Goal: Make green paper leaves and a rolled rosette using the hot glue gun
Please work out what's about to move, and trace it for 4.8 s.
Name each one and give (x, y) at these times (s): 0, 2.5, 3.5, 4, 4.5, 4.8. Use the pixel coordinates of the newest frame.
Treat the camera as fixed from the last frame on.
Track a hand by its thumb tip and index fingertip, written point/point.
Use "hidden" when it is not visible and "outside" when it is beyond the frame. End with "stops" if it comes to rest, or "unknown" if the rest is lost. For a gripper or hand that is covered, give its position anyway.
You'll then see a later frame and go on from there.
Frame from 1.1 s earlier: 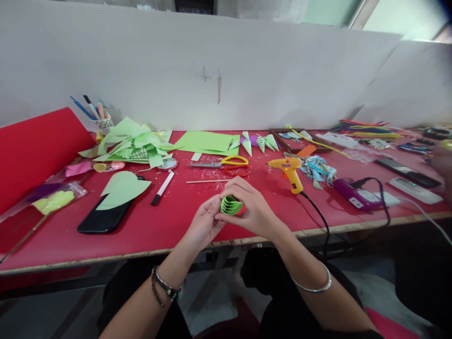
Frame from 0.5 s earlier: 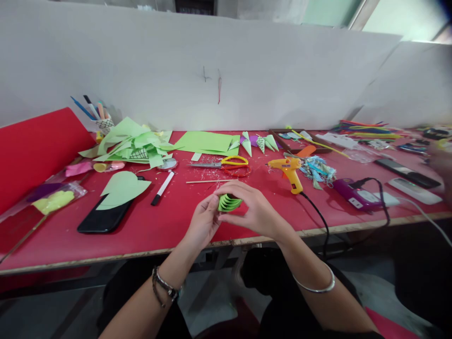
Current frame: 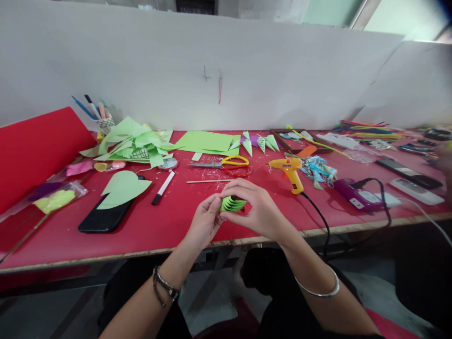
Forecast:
rolled green paper rosette: (232, 203) (236, 195) (245, 185) (241, 190) (238, 191) (243, 188)
small yellow paper cone: (100, 167) hidden hidden (102, 171) (108, 134) (208, 156)
left hand: (220, 198)/(226, 196) (108, 161)/(96, 167) unknown
right hand: (224, 213)/(218, 200) (230, 201)/(227, 194) (239, 193)/(235, 184) (235, 196)/(231, 189) (231, 198)/(227, 189) (235, 194)/(231, 186)

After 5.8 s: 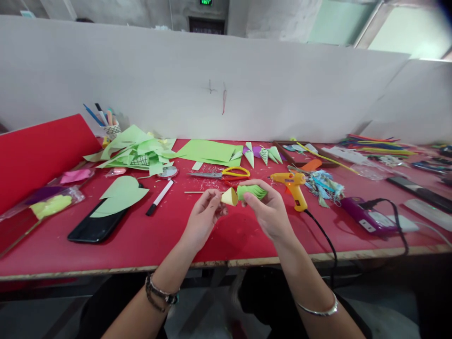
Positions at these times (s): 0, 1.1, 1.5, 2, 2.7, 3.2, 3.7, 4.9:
rolled green paper rosette: (251, 193) (235, 206) (234, 207) (229, 208) (230, 206) (231, 209) (232, 211) (227, 214)
left hand: (222, 195)/(221, 196) (233, 216)/(236, 202) (232, 214)/(233, 192) (223, 217)/(232, 190) (226, 213)/(232, 195) (226, 212)/(231, 192) (223, 211)/(230, 190) (229, 209)/(233, 198)
right hand: (242, 194)/(240, 188) (228, 212)/(225, 202) (227, 213)/(224, 204) (225, 216)/(224, 205) (227, 213)/(229, 203) (225, 212)/(220, 208) (223, 213)/(221, 212) (232, 209)/(235, 216)

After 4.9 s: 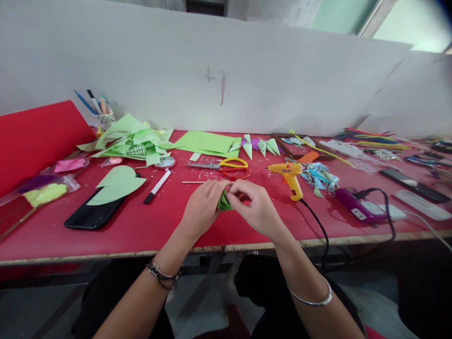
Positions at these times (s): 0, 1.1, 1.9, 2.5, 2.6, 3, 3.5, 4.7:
rolled green paper rosette: (225, 201) (222, 200) (220, 200) (222, 201) (223, 201) (218, 198) (216, 198) (224, 190)
left hand: (227, 197)/(231, 186) (235, 209)/(233, 189) (233, 208)/(234, 181) (234, 212)/(235, 180) (235, 211)/(235, 181) (234, 202)/(233, 188) (235, 204)/(232, 204) (231, 199)/(230, 175)
right hand: (229, 195)/(232, 202) (224, 209)/(220, 198) (227, 203)/(219, 202) (222, 208)/(216, 211) (222, 209)/(216, 210) (226, 211)/(218, 185) (218, 217)/(205, 189) (219, 212)/(219, 181)

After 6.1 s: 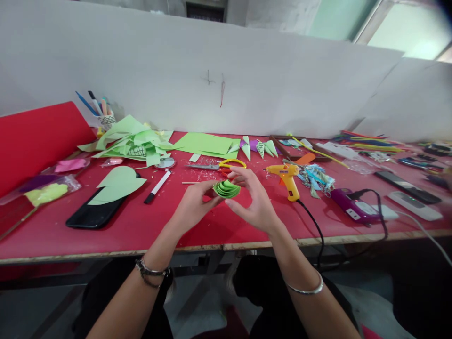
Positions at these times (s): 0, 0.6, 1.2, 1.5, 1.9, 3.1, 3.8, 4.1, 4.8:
rolled green paper rosette: (227, 188) (228, 188) (229, 192) (230, 192) (231, 193) (229, 195) (225, 195) stops
left hand: (220, 197)/(228, 187) (219, 195)/(220, 188) (219, 196)/(221, 192) (220, 196)/(222, 191) (222, 197)/(225, 190) (227, 201)/(229, 192) (227, 202)/(229, 194) (227, 203)/(230, 194) (227, 204)/(232, 197)
right hand: (226, 200)/(229, 169) (227, 193)/(222, 183) (227, 193)/(219, 189) (226, 193)/(220, 191) (225, 193)/(224, 192) (237, 193)/(235, 180) (230, 201)/(227, 198) (229, 202)/(227, 199) (224, 205)/(219, 191)

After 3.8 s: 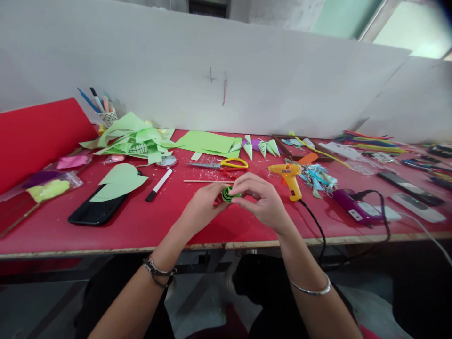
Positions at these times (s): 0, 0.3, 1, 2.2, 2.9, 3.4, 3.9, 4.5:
rolled green paper rosette: (227, 194) (228, 194) (226, 196) (227, 192) (227, 196) (229, 197) (227, 199) (227, 210)
left hand: (229, 200)/(231, 193) (229, 202)/(232, 193) (229, 203)/(234, 196) (225, 200)/(228, 189) (229, 206)/(235, 190) (232, 207)/(237, 187) (233, 211)/(235, 203) (230, 231)/(240, 216)
right hand: (233, 200)/(230, 197) (231, 201)/(229, 198) (227, 204)/(222, 189) (227, 198)/(232, 194) (231, 200)/(232, 199) (234, 194)/(239, 201) (241, 199)/(231, 203) (236, 218)/(228, 217)

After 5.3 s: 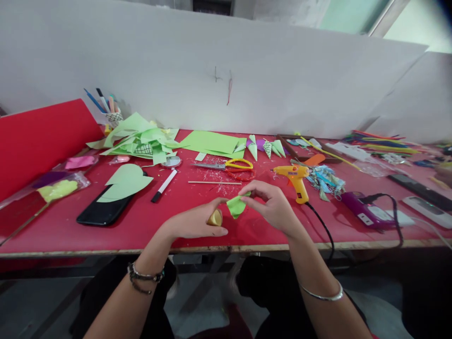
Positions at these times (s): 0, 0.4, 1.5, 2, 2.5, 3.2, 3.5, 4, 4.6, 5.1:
rolled green paper rosette: (237, 205) (229, 187) stops
small yellow paper cone: (215, 218) (191, 208) (190, 211) (189, 206) (105, 164) (88, 169) stops
light green heart-shaped paper cutout: (125, 183) (125, 183) (125, 183) (125, 183) (125, 183) (128, 175) (130, 175) (163, 177) stops
left hand: (228, 231)/(229, 202) (203, 216)/(205, 195) (200, 219)/(205, 198) (200, 219)/(205, 194) (116, 172)/(106, 150) (132, 184)/(129, 179) (117, 185)/(125, 180) (142, 193)/(132, 168) (102, 213)/(92, 192) (100, 210)/(92, 193)
right hand: (241, 198)/(239, 197) (246, 190)/(240, 182) (232, 185)/(226, 179) (230, 188)/(226, 176) (236, 204)/(230, 188) (238, 208)/(232, 193) (238, 208)/(232, 194) stops

